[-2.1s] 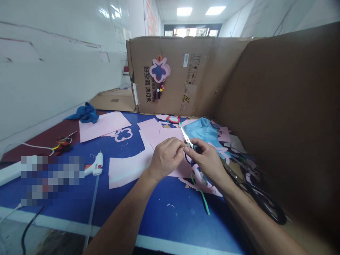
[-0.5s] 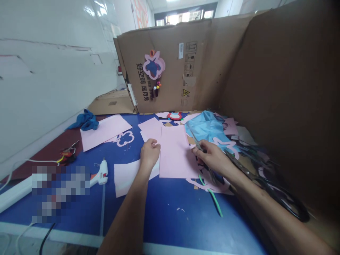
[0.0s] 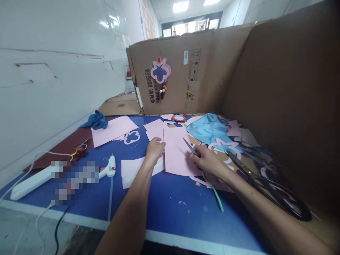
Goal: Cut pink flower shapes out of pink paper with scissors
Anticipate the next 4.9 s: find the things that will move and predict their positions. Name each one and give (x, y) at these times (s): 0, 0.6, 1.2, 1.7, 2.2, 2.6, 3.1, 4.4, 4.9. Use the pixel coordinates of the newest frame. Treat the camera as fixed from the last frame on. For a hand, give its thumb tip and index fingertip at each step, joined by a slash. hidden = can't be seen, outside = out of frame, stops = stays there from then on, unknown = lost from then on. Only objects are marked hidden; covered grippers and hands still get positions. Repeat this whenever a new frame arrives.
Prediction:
small black-handled scissors: (193, 151) (198, 139) (205, 137) (211, 135) (207, 138) (203, 140) (208, 139) hidden (213, 132)
pink paper sheet: (178, 151) (173, 143) (166, 130) (179, 144) (184, 150) (182, 148) (188, 157) (191, 146) (187, 139)
left hand: (167, 144)/(163, 141) (169, 142)/(169, 142) (162, 133)/(161, 129) (166, 134)/(163, 130) (172, 139)/(170, 133) (172, 141)/(173, 135) (180, 149)/(183, 143) (183, 150)/(185, 147) (183, 145)/(185, 140)
right hand: (192, 155)/(196, 158) (195, 145)/(196, 148) (204, 139)/(200, 134) (207, 133)/(207, 133) (200, 145)/(201, 138) (199, 149)/(198, 142) (199, 145)/(202, 137) unknown

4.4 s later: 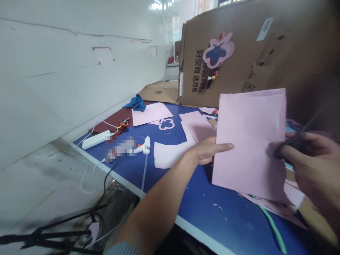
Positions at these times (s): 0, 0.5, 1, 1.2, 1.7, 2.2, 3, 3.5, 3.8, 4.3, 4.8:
small black-handled scissors: hidden (290, 134) (291, 132) (294, 132) (297, 132) (292, 131) (300, 129) (300, 127) (290, 131) (285, 132) (275, 133)
pink paper sheet: (250, 144) (241, 135) (241, 132) (243, 134) (244, 131) (238, 126) (236, 120) (218, 112) (213, 115) (217, 126) (215, 127)
left hand: (232, 146)/(236, 144) (235, 140)/(236, 136) (234, 139)/(235, 132) (236, 141)/(236, 133) (239, 142)/(239, 134) (235, 139)/(235, 129) (232, 135)/(232, 127) (217, 126)/(214, 117) (211, 123)/(206, 112) stops

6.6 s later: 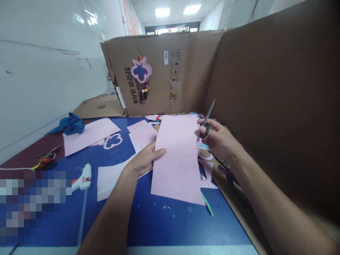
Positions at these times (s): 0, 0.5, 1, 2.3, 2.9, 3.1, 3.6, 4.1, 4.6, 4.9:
small black-handled scissors: (206, 121) (204, 122) (203, 123) (227, 158) (215, 166) (213, 169) (210, 167) (207, 167) (203, 166) (201, 166)
pink paper sheet: (177, 157) (175, 157) (174, 157) (170, 158) stops
left hand: (167, 152)/(170, 143) (165, 147)/(167, 141) (164, 147)/(166, 141) (161, 145)/(165, 139) stops
right hand: (198, 128)/(199, 122) (197, 130)/(197, 124) (197, 130)/(197, 124) (232, 167)/(225, 160) (221, 179)/(214, 174) (219, 181)/(212, 176) (215, 181)/(211, 177) (215, 179)/(207, 174) (211, 178)/(203, 172) (210, 178)/(201, 173)

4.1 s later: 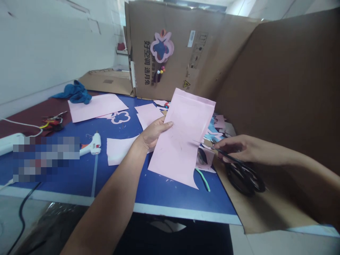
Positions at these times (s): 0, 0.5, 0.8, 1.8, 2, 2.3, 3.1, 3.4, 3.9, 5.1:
small black-handled scissors: (215, 149) (211, 148) (210, 148) (211, 149) (211, 149) (211, 148) (211, 148) (210, 147) (210, 147) (208, 145)
right hand: (222, 159)/(213, 156) (219, 158)/(209, 155) (218, 157)/(208, 154) (218, 157)/(206, 153) (217, 157)/(206, 154) (216, 157)/(206, 153) (214, 156)/(210, 157) (214, 156)/(209, 155) stops

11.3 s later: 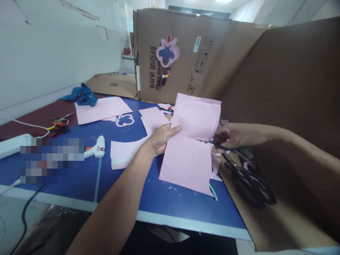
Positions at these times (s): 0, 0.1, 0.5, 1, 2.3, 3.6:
small black-handled scissors: hidden (215, 142) (225, 135) (195, 144) (175, 148) (174, 136)
pink paper sheet: (190, 141) (190, 138) (177, 126) (160, 116) (157, 113) (157, 113)
left hand: (184, 128)/(187, 128) (183, 127)/(186, 127) (170, 118)/(173, 117) (156, 116)/(162, 112) (160, 116)/(166, 113) (159, 117)/(174, 115)

